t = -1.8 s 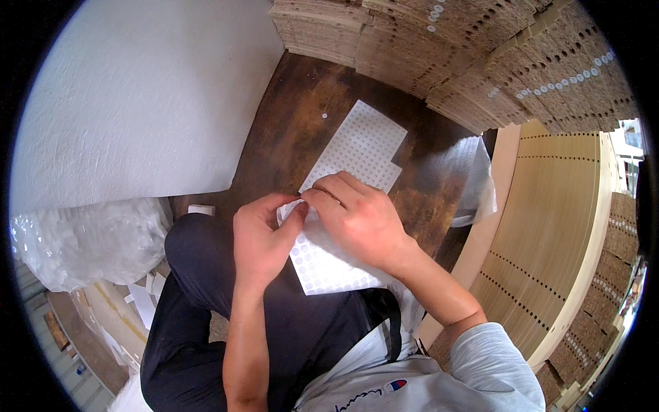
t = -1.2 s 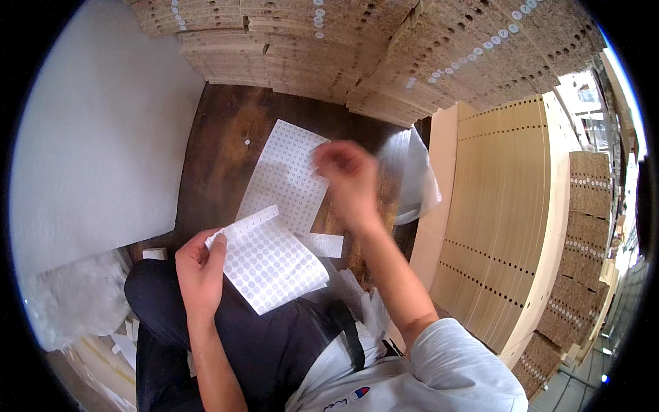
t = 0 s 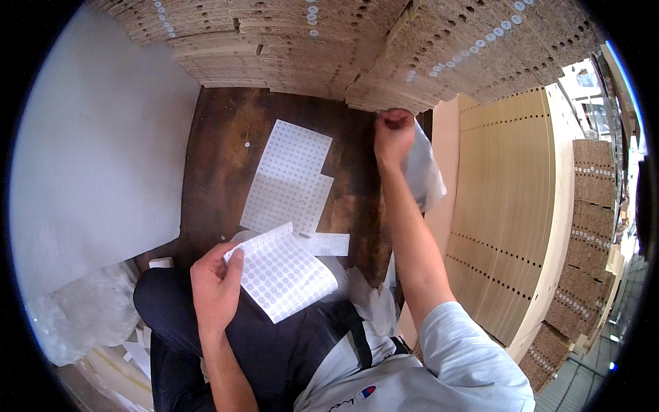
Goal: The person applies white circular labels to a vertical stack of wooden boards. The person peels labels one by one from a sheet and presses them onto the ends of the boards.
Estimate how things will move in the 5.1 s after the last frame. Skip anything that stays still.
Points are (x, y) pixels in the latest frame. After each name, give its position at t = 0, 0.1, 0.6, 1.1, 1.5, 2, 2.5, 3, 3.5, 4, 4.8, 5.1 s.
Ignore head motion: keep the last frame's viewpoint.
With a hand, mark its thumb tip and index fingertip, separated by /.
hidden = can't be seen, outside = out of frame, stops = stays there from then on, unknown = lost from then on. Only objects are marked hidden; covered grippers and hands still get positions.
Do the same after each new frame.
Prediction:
sheet of white round labels: (281, 272) (280, 272) (280, 275) (281, 273) (279, 273) (280, 275) (274, 282) (279, 292) stops
small white round label: hidden hidden hidden hidden hidden hidden hidden hidden (310, 197) (342, 156) hidden hidden
left hand: (239, 253)/(242, 248) (238, 253)/(242, 248) (239, 255)/(242, 250) (242, 255)/(244, 249) (241, 253)/(242, 249) (236, 250)/(240, 247) (228, 255)/(228, 249) (244, 261)/(241, 256) stops
right hand: (379, 113)/(391, 114) (379, 111)/(391, 115) (375, 118)/(385, 118) (380, 117)/(395, 113) (380, 121)/(387, 115) (327, 207)/(320, 190) (334, 209)/(332, 203) (313, 213)/(307, 202) (325, 208)/(312, 200) (344, 162)/(342, 160) (376, 112)/(376, 111) (377, 110)/(377, 111)

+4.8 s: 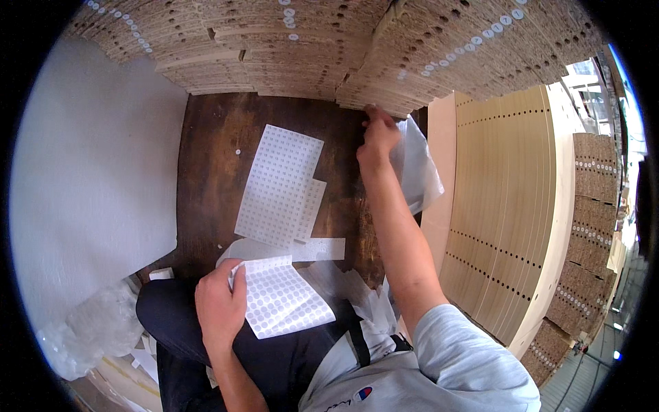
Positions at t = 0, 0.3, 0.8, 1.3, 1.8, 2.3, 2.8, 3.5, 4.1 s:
sheet of white round labels: (280, 299) (281, 299) (280, 299) (282, 297) (275, 289) (276, 293) (278, 287) (276, 267) (277, 269)
left hand: (241, 271)/(239, 267) (242, 269)/(238, 264) (241, 270)/(238, 265) (242, 269)/(240, 264) (239, 260)/(241, 257) (227, 261)/(231, 254) (224, 258)/(236, 257) (226, 256)/(234, 260) (230, 258)/(233, 260)
right hand: (370, 109)/(371, 108) (371, 107)/(371, 108) (367, 111)/(368, 109) (368, 126)/(372, 116) (266, 253)/(261, 241) (242, 263)/(231, 251) (242, 267)/(233, 251) (296, 190)/(293, 178) (317, 186)/(325, 161)

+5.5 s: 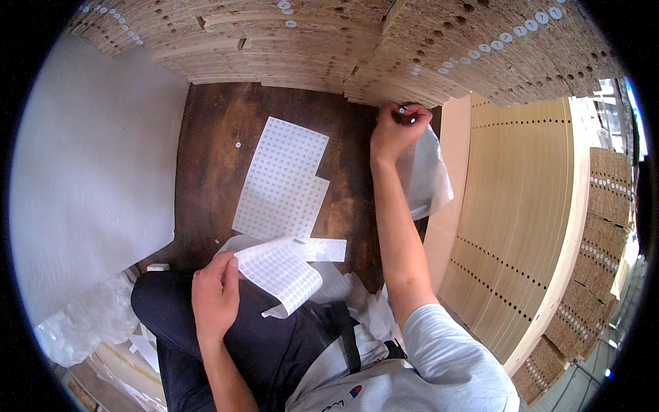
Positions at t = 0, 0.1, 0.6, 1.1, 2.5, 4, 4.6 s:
sheet of white round labels: (279, 273) (279, 273) (281, 275) (282, 275) (281, 275) (279, 269) (280, 317)
left hand: (235, 261)/(236, 260) (234, 262)/(235, 261) (236, 262)/(238, 263) (235, 264)/(238, 262) (236, 264)/(240, 262) (229, 254)/(234, 255) (250, 291)/(247, 284)
right hand: (389, 104)/(408, 109) (387, 104)/(408, 112) (390, 105)/(415, 111) (391, 102)/(408, 105) (389, 102)/(388, 100) (304, 217)/(300, 188) (275, 275)/(301, 274)

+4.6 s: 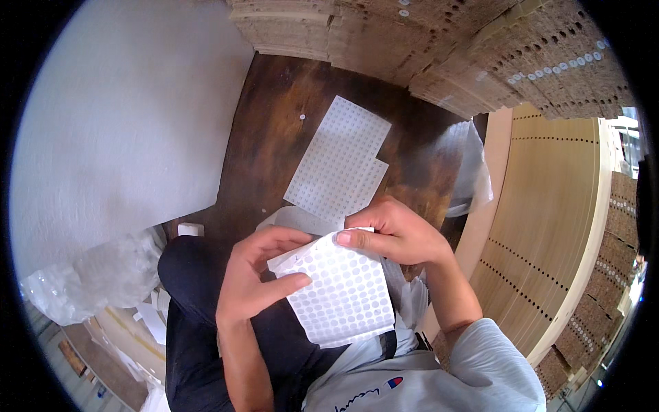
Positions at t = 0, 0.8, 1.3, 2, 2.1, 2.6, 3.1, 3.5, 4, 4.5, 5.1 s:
sheet of white round labels: (336, 288) (330, 292) (334, 296) (332, 294) (331, 294) (335, 304) (330, 295) (335, 294) (328, 283) (332, 281) (334, 282)
left hand: (309, 258)/(305, 252) (311, 261)/(308, 250) (314, 267)/(309, 265) (311, 248)/(310, 242) (313, 247)/(309, 242) (328, 267)/(323, 256) (305, 248)/(303, 240) (301, 244)/(304, 241) (291, 236)/(295, 232) stops
right hand: (339, 243)/(359, 248) (333, 253)/(348, 246) (338, 265)/(347, 261) (355, 245)/(353, 239) (353, 246)/(352, 240) (352, 259)/(355, 257) (328, 254)/(321, 232) (323, 250)/(323, 239) (432, 129)/(434, 126) (445, 101)/(449, 105) (450, 97)/(462, 105)

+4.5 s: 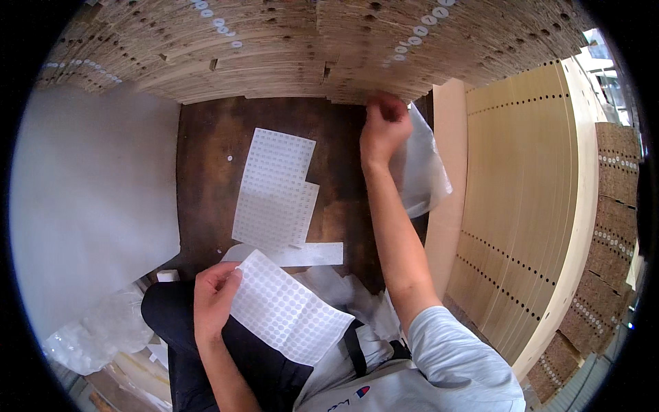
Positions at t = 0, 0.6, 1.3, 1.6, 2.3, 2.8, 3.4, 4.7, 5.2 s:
sheet of white round labels: (286, 308) (288, 309) (288, 308) (290, 308) (284, 310) (268, 306) (272, 309) (285, 300) (286, 303)
left hand: (238, 273)/(244, 268) (241, 274)/(246, 268) (242, 273)/(248, 270) (243, 274)/(249, 269) (251, 274)/(248, 266) (239, 272)/(240, 263) (241, 265)/(245, 258) (246, 260)/(252, 255) (249, 265)/(252, 259)
right hand: (374, 97)/(380, 100) (376, 92)/(391, 97) (379, 94)/(399, 92) (379, 91)/(400, 89) (255, 273)/(256, 258) (263, 253)/(260, 242) (254, 268)/(251, 255) (283, 239)/(284, 199) (381, 94)/(410, 95)

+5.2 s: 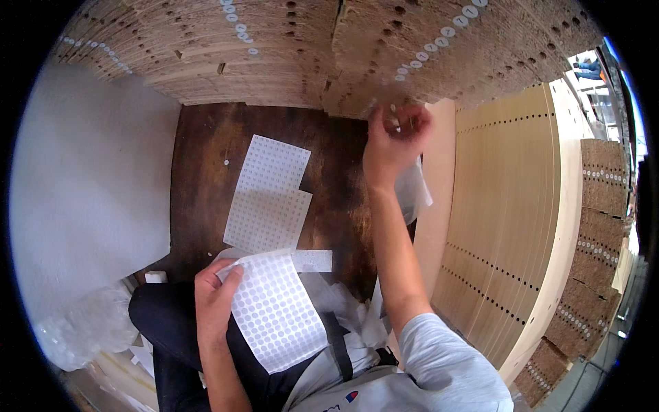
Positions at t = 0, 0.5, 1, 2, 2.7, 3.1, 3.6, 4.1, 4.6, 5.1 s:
sheet of white round labels: (276, 309) (275, 311) (275, 311) (276, 311) (276, 311) (267, 302) (243, 297) (231, 264) (240, 268) (236, 272)
left hand: (240, 270)/(243, 264) (239, 271)/(238, 264) (238, 271)/(240, 264) (238, 270)/(239, 264) (240, 271)/(243, 265) (240, 265)/(242, 256) (222, 256)/(225, 252) (207, 259)/(216, 251) (223, 266)/(230, 259) (215, 267)/(221, 257)
right hand: (375, 110)/(402, 112) (377, 101)/(395, 101) (376, 105)/(399, 101) (377, 101)/(385, 99) (385, 97)/(395, 107) (298, 180)/(304, 168) (234, 251)/(226, 242) (269, 145)/(269, 144) (310, 35)/(315, 32) (328, 36)/(336, 31)

